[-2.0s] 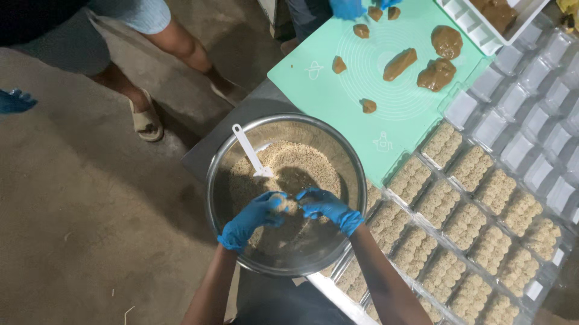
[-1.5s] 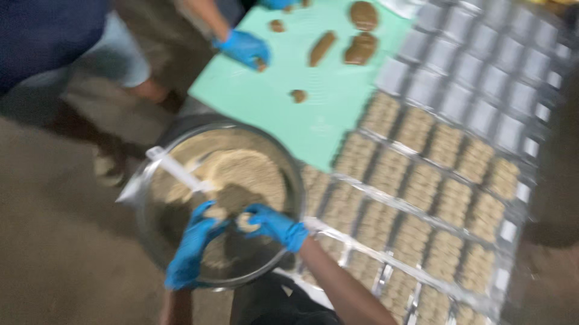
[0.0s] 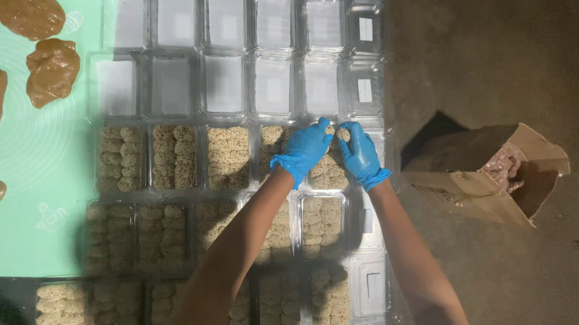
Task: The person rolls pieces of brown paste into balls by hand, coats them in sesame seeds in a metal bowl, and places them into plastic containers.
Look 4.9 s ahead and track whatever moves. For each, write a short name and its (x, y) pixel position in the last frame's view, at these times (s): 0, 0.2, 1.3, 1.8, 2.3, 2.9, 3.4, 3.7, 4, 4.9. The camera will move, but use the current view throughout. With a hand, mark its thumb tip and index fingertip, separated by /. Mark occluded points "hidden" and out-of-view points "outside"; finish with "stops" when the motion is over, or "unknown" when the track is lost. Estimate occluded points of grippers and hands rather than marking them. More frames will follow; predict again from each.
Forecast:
piece of brown paste: (2, 190) (2, 190) (2, 190) (2, 190) (2, 190) (2, 190) (2, 190) (2, 190) (2, 190) outside
left hand: (329, 137)/(324, 126) (320, 134)/(320, 126) (335, 161)/(332, 143) (333, 167)/(330, 134) (344, 159)/(339, 129) (346, 165)/(330, 134) outside outside outside outside/(3, 322)
right hand: (340, 138)/(343, 125) (329, 144)/(334, 129) (336, 139)/(329, 126) (335, 154)/(339, 126) (365, 152)/(373, 126) (413, 227)/(420, 206) (261, 257)/(259, 249) outside (48, 199)/(48, 188) outside

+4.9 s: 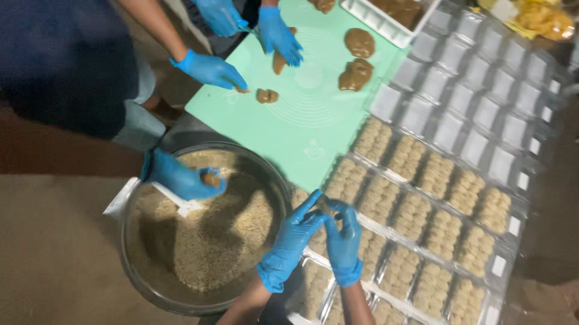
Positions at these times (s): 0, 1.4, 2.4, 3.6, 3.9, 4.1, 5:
piece of brown paste: (323, 206) (326, 252) (323, 257) (330, 255) (311, 260) hidden hidden
left hand: (322, 218)/(319, 195) (315, 244)/(318, 235) (317, 245)/(330, 236) (307, 241)/(309, 219) (305, 244)/(311, 230) (305, 251)/(316, 252) (276, 246)/(285, 239)
right hand: (326, 215)/(330, 206) (333, 259)/(329, 250) (327, 254)/(328, 249) (340, 243)/(336, 223) (330, 269)/(328, 229) (310, 266)/(295, 240) (273, 256)/(266, 229)

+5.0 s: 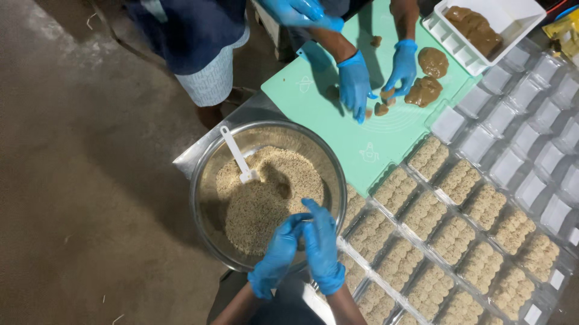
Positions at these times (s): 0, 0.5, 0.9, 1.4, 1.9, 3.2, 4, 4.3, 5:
piece of brown paste: (368, 114) (368, 114) (357, 133) (375, 163) (371, 224) (382, 249) (372, 244) (363, 255) (373, 258)
left hand: (303, 224)/(313, 221) (301, 223)/(302, 228) (256, 220)/(257, 211) (339, 201)/(337, 181) (347, 226)/(355, 204) (348, 232)/(357, 220) (347, 224)/(351, 211) (356, 230)/(372, 230) (364, 246)/(372, 220)
right hand: (309, 225)/(305, 203) (301, 199)/(296, 182) (352, 150)/(348, 139) (345, 191)/(354, 185) (341, 225)/(347, 217) (370, 243)/(363, 230) (365, 238)/(361, 228) (355, 241)/(358, 239) (371, 259)/(378, 227)

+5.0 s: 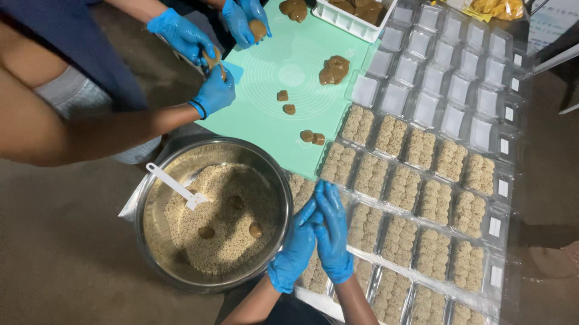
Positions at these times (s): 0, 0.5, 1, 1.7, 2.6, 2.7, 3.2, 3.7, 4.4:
piece of brown paste: (321, 219) (329, 218) (285, 235) (234, 256) stops
piece of brown paste: (307, 136) (307, 136) (307, 136) (316, 140) (293, 145) (287, 144) (288, 138) stops
piece of brown paste: (318, 139) (318, 139) (318, 139) hidden (332, 138) (337, 136) (314, 158) (315, 187) (320, 199)
left hand: (320, 214)/(319, 188) (310, 203)/(320, 187) (329, 230)/(332, 238) (241, 252)/(241, 244) (299, 143)/(299, 145) (296, 147)/(293, 146) (313, 164)/(312, 156) (305, 183)/(307, 175) (318, 202)/(320, 195)
right hand: (323, 222)/(322, 193) (347, 211)/(336, 197) (335, 218)/(324, 186) (322, 144)/(327, 132) (330, 138)/(326, 135) (336, 138)/(332, 130) (319, 163)/(319, 150) (322, 195)/(321, 183) (331, 202)/(324, 194)

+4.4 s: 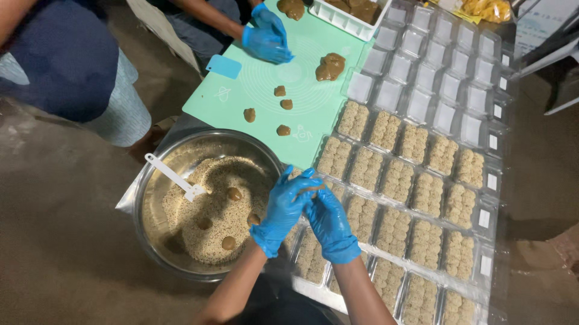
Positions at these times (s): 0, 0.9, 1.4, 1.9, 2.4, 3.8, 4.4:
piece of brown paste: (283, 130) (283, 130) (283, 130) (283, 130) (283, 130) (276, 136) (266, 171)
piece of brown paste: (312, 189) (321, 195) (331, 211) (326, 204) hidden hidden (148, 211)
left hand: (310, 192)/(313, 184) (318, 194)/(317, 187) (335, 191)/(349, 178) (320, 187)/(333, 170) (320, 202)/(330, 194) (187, 213)/(189, 207) (273, 182)/(268, 166)
right hand: (323, 193)/(316, 185) (330, 199)/(320, 191) (337, 198)/(347, 185) (318, 210)/(324, 199) (326, 201)/(332, 189) (278, 144)/(276, 135) (276, 181)/(274, 173)

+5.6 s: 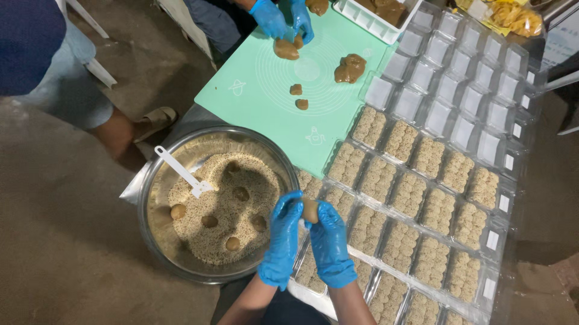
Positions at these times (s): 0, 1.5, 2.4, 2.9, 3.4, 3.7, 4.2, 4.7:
white plastic scoop: (183, 172) (183, 172) (183, 172) (183, 172) (165, 179) (169, 172) (178, 156) (178, 156)
piece of brown paste: (309, 210) hidden hidden hidden (222, 179) stops
piece of brown paste: (296, 89) (296, 89) (296, 89) (296, 89) (296, 88) (324, 111) (323, 192) (306, 216)
left hand: (300, 205)/(299, 195) (315, 212)/(303, 192) (286, 224)/(288, 222) (212, 193)/(215, 182) (195, 196)/(192, 184) (184, 198)/(182, 194) (295, 215)/(291, 200) (302, 216)/(300, 207)
right hand: (324, 210)/(317, 203) (337, 209)/(334, 196) (331, 190)/(309, 183) (329, 127)/(328, 125) (297, 96)/(294, 89) (322, 120)/(325, 110) (325, 197)/(326, 190) (310, 217)/(305, 210)

